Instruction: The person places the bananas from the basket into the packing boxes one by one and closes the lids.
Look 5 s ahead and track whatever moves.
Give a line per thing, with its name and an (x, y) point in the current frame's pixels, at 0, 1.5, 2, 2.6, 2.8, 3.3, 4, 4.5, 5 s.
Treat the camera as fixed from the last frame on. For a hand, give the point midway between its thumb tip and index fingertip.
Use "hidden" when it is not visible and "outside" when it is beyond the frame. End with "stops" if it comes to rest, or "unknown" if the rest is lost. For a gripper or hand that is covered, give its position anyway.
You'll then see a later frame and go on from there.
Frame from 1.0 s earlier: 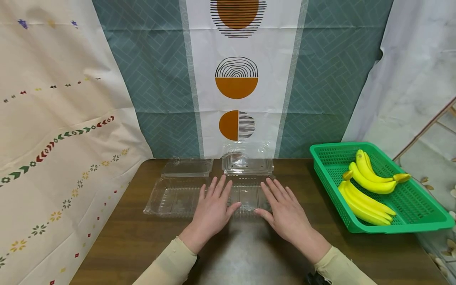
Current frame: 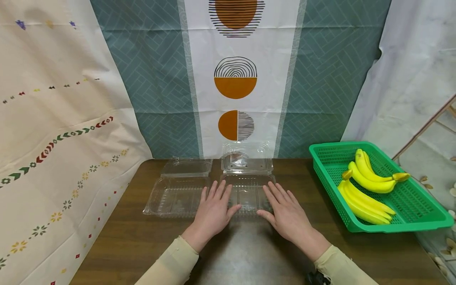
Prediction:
clear plastic clamshell box: (247, 188) (247, 188) (247, 189) (250, 189) (252, 189) (255, 189) (261, 189) (263, 190) (264, 190)
right hand: (260, 200) (263, 204) (265, 205) (268, 207) (269, 207) unknown

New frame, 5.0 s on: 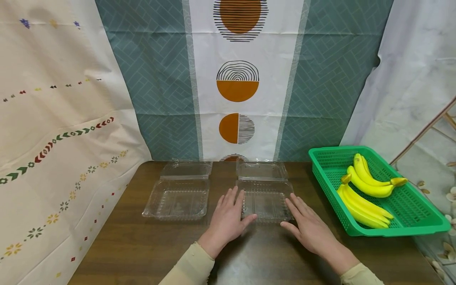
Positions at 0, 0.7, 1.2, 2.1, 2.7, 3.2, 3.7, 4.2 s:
right hand: (282, 213) (285, 210) (293, 201) (325, 183) (344, 180) (356, 181) (364, 185) (365, 189)

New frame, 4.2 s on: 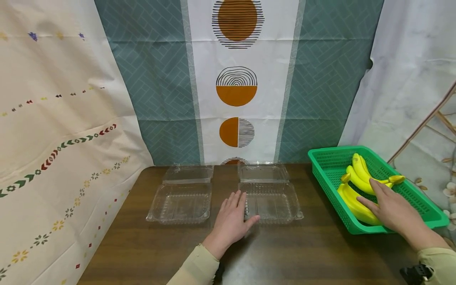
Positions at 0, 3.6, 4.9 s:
bunch of yellow bananas: (359, 207) (350, 194) (343, 178)
right hand: (364, 187) (354, 198) (350, 182)

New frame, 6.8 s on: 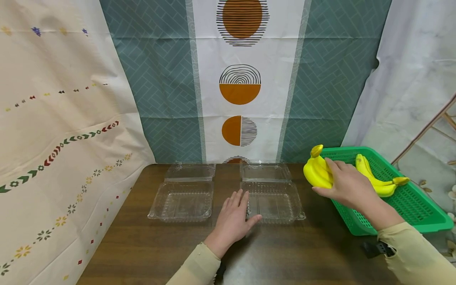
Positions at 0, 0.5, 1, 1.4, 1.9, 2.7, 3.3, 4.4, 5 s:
bunch of yellow bananas: (321, 175) (306, 181) (292, 186) (283, 189) (275, 192) (267, 194) (264, 198) (266, 202) (267, 202)
right hand: (318, 174) (303, 180) (290, 187) (282, 190) (274, 192) (266, 195) (263, 200) stops

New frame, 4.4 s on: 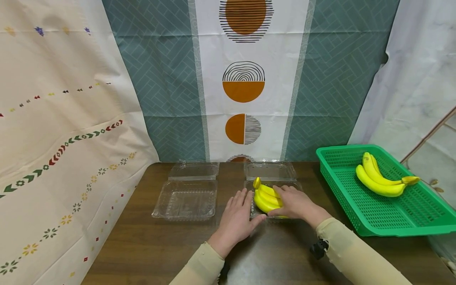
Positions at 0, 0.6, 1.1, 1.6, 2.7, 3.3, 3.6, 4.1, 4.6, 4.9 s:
right hand: (269, 202) (270, 201) (273, 193) (282, 186) (290, 176) stops

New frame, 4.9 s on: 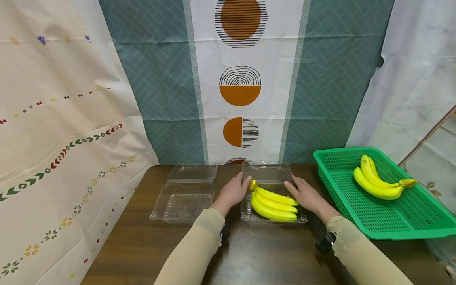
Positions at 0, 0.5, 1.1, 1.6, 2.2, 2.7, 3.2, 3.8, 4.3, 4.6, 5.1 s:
left hand: (244, 176) (244, 174) (243, 170) (243, 167) (242, 164) (242, 162) (242, 163) (243, 169) (242, 176) (243, 181) (242, 191)

